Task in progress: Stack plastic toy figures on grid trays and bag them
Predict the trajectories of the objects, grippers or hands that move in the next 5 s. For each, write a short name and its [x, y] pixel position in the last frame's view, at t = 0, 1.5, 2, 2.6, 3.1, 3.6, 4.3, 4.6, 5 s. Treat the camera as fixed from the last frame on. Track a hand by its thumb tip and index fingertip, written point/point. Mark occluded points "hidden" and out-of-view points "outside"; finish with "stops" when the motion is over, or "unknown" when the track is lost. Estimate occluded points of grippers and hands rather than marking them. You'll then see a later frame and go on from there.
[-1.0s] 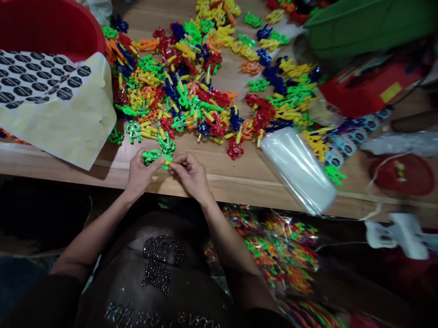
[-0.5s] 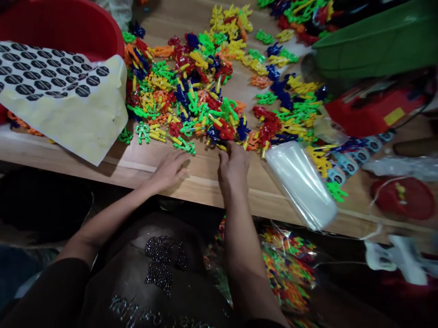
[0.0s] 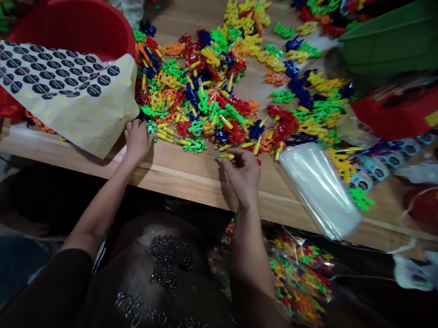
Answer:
green toy figure: [151, 128] [219, 127] hidden hidden hidden hidden hidden hidden hidden
green toy figure: hidden hidden [144, 148] [166, 163] [174, 166] [271, 120] stops
small yellow tube: hidden [168, 146] [165, 150] [175, 164] [180, 168] hidden hidden hidden hidden
small yellow tube: hidden hidden hidden hidden hidden hidden [170, 154] [176, 157] [174, 162]
left hand: [159, 134]/[147, 125] [165, 148]/[151, 138] [148, 152]/[145, 139] [172, 164]/[171, 157] [178, 164]/[180, 157] [163, 118]/[167, 117] [165, 122]/[159, 112] [148, 108]/[147, 102] [167, 130]/[166, 128]
right hand: [222, 159]/[225, 153] [224, 146]/[226, 148] [165, 149]/[159, 150] [177, 164]/[173, 164] [184, 164]/[187, 166] [177, 141]/[172, 142] [172, 154]/[166, 154] [179, 159]/[173, 156] [177, 165]/[171, 162]

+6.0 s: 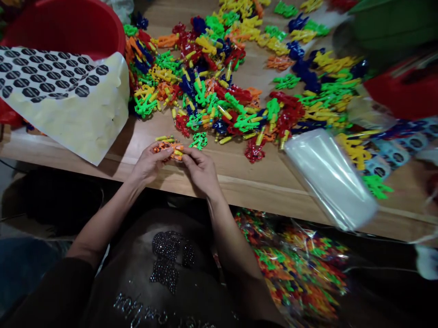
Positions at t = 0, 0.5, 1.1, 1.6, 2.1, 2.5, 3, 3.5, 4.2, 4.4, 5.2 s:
orange toy figure: [169, 150] [180, 144] [237, 115] [237, 115] [237, 115] [237, 115] [237, 115] hidden hidden hidden hidden
red toy figure: [182, 126] [182, 126] [182, 126] [184, 128] [179, 147] [183, 155] [269, 107] hidden hidden hidden hidden
small yellow tube: [179, 154] [191, 150] hidden hidden hidden hidden hidden hidden hidden hidden hidden
left hand: [176, 149]/[171, 143] [177, 151]/[168, 144] [160, 135]/[155, 124] [185, 133]/[182, 121] [183, 148]/[181, 145] [182, 155]/[184, 152] [168, 123]/[171, 112] [167, 130]/[163, 124] [190, 118]/[196, 103] [192, 129]/[200, 117] [168, 124]/[171, 111]
right hand: [181, 156]/[176, 151] [199, 153]/[200, 151] [167, 143]/[162, 141] [193, 149]/[192, 147] [187, 151]/[183, 147] [190, 156]/[188, 158] [267, 123]/[273, 106] [181, 140]/[174, 139] [193, 129]/[193, 118] [207, 133]/[210, 117] [208, 143]/[206, 130]

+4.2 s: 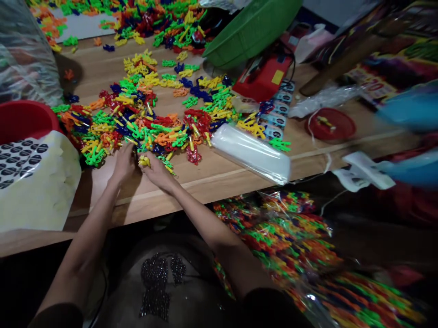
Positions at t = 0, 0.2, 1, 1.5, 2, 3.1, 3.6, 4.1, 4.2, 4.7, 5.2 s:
yellow toy figure: hidden hidden [127, 158] [130, 165] [119, 174] [134, 187] [131, 186] [177, 149] stops
green toy figure: hidden hidden hidden hidden hidden [116, 179] [116, 179] [122, 176] [123, 176] [136, 189] [140, 198]
left hand: [139, 157]/[138, 145] [145, 164]/[147, 153] [124, 167]/[122, 158] [126, 169]/[121, 168] [128, 178]/[121, 176] [135, 182]/[138, 183] [144, 183]/[133, 185] [124, 179]/[116, 178] [126, 180]/[120, 179] [141, 187]/[139, 188] [143, 197]/[141, 198]
right hand: [143, 166]/[139, 158] [156, 163]/[152, 151] [161, 170]/[154, 161] [155, 165]/[157, 159] [142, 184]/[138, 180] [143, 185]/[145, 184] [149, 184]/[150, 183] [164, 163]/[165, 154] [156, 171]/[157, 161] [147, 185]/[144, 184] [147, 193]/[147, 195]

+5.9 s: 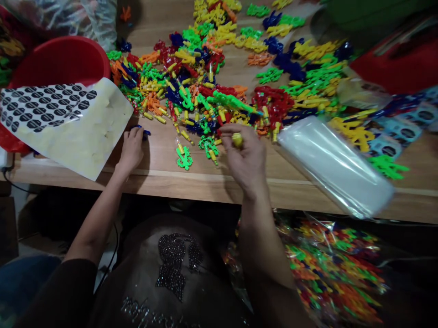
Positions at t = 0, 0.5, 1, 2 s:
dark blue toy figure: [142, 133] [161, 149] [173, 160] [171, 168]
left hand: [143, 140]/[147, 130] [163, 152]/[162, 148] [174, 159]/[170, 160] [174, 169]/[169, 167]
right hand: [224, 137]/[220, 130] [184, 153]/[181, 150] [179, 158]/[177, 157] [179, 166]/[183, 165]

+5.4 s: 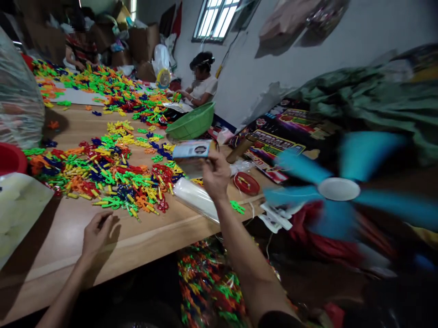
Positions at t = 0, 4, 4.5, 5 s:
label strip with yellow backing: [194, 153] hidden outside [136, 315]
black plastic grid trays: hidden hidden [56, 307] [103, 262]

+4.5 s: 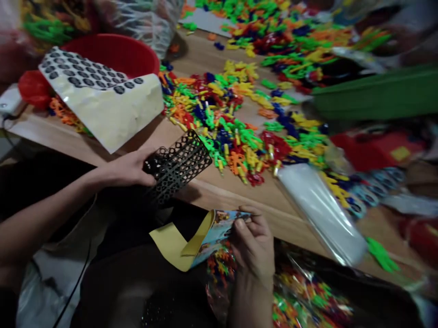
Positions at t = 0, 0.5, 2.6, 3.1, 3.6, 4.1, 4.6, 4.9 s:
label strip with yellow backing: [202, 239] [203, 228] [182, 240] [188, 236] stops
black plastic grid trays: [177, 167] [201, 169] [187, 160] stops
blue printed sticker label: hidden hidden [306, 248] [226, 171] [226, 163] [229, 162] [242, 147] [215, 161]
left hand: [155, 181]/[166, 166] [190, 165]/[204, 147] [180, 193]/[180, 200] [207, 186]/[197, 188] [212, 171]/[203, 171] [212, 167]/[203, 169] [223, 148]/[216, 153] [195, 159]/[195, 163]
right hand: [235, 218]/[239, 210] [233, 209]/[233, 204] [325, 235]/[301, 222] [236, 171]/[248, 179] [240, 170]/[243, 179] [244, 171]/[244, 180] [251, 157]/[253, 157] [228, 162]/[228, 171]

